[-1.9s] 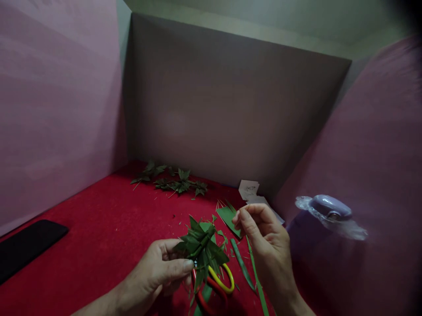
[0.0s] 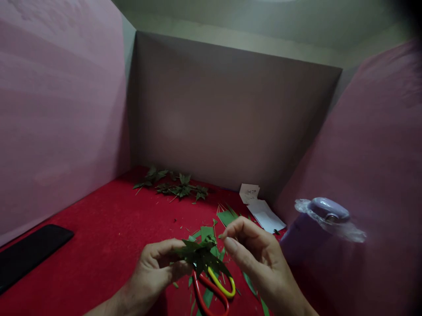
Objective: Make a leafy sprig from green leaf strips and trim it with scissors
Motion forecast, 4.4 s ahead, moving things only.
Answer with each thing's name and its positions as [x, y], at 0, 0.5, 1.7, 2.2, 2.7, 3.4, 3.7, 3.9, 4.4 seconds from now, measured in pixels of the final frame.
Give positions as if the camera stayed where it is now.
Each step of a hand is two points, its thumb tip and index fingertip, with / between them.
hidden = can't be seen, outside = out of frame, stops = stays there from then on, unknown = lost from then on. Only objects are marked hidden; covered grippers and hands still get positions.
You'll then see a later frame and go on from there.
woven green leaf sprig: [200, 252] [199, 247] [201, 251] [199, 255] [200, 245] [194, 248] [195, 249] [195, 249] [186, 242]
thin pale stick: [220, 237] [215, 240] [214, 233] [218, 230] [222, 227] [212, 230] [212, 234] [212, 234] [208, 230]
left hand: [194, 264]/[196, 255] [194, 265]/[196, 253] [199, 270]/[199, 258] [199, 271]/[198, 262] [194, 263]/[195, 264] [191, 271]/[199, 271] [190, 274]/[199, 276] [189, 276]/[198, 276] [179, 271]/[190, 266]
right hand: [226, 240]/[228, 248] [218, 247]/[218, 255] [221, 246]/[215, 240] [219, 249]/[212, 254] [225, 228]/[228, 243] [217, 234]/[216, 241] [213, 238]/[213, 240] [213, 238]/[216, 245] [215, 232]/[215, 242]

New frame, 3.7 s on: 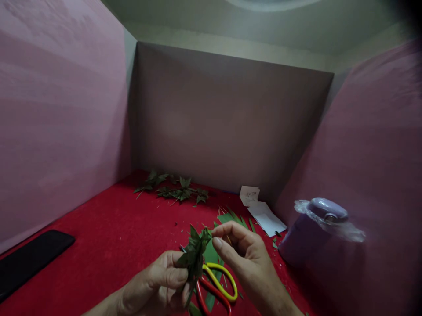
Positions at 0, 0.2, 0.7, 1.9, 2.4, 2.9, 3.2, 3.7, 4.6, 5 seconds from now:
woven green leaf sprig: [196, 251] [196, 251] [188, 244] [174, 272] [204, 261] [201, 260] [201, 264] [202, 266] [195, 240] [198, 245]
thin pale stick: [212, 235] [212, 236] [209, 231] hidden hidden [220, 228] [218, 228] [219, 229] [218, 233] [215, 231]
left hand: [192, 276]/[200, 278] [191, 278]/[199, 278] [181, 273]/[192, 268] [172, 267]/[173, 299] [197, 277]/[200, 269] [177, 275]/[187, 257] [171, 274]/[185, 265] [168, 275]/[186, 269] [187, 256]/[188, 244] [188, 263]/[192, 250]
right hand: [213, 239]/[213, 241] [214, 239]/[217, 246] [216, 233]/[216, 244] [209, 243]/[213, 257] [217, 240]/[219, 250] [223, 227]/[224, 237] [222, 230]/[221, 237] [223, 229]/[222, 235] [226, 238]/[224, 241] [222, 243]/[216, 236]

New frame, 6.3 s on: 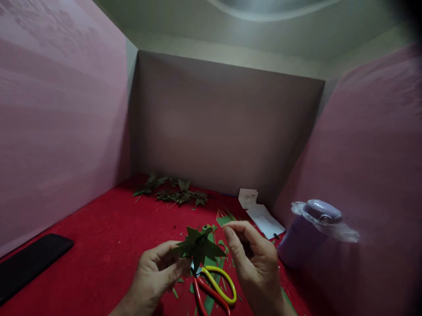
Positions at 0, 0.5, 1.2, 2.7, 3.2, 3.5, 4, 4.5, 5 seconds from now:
woven green leaf sprig: [199, 245] [195, 257] [183, 226] [197, 243] [194, 243] [195, 250] [185, 224] [193, 236] [192, 233]
thin pale stick: [222, 227] [224, 227] [224, 231] [212, 227] [217, 225] [216, 231] [217, 232] [207, 227] [205, 227]
left hand: [193, 262]/[192, 254] [182, 269]/[186, 253] [182, 240]/[181, 240] [193, 256]/[192, 268] [189, 250]/[184, 265] [189, 256]/[183, 266] [183, 230]/[175, 239] [188, 236]/[183, 241] [188, 234]/[182, 238]
right hand: [228, 234]/[225, 239] [229, 235]/[227, 240] [230, 238]/[228, 244] [221, 224]/[215, 232] [222, 225]/[218, 228] [222, 226]/[219, 234] [218, 230]/[219, 238] [212, 225]/[213, 226] [210, 227]/[210, 229]

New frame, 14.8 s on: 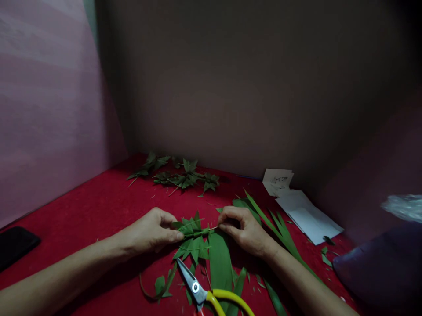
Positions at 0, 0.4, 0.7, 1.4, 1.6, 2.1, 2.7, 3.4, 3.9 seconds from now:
left hand: [185, 235]/[181, 243] [185, 236]/[177, 244] [176, 237]/[175, 237] [172, 242]/[165, 247] [170, 241]/[164, 248] [171, 239]/[172, 242] [171, 239]/[174, 247] [173, 241]/[170, 253] [173, 239]/[172, 249]

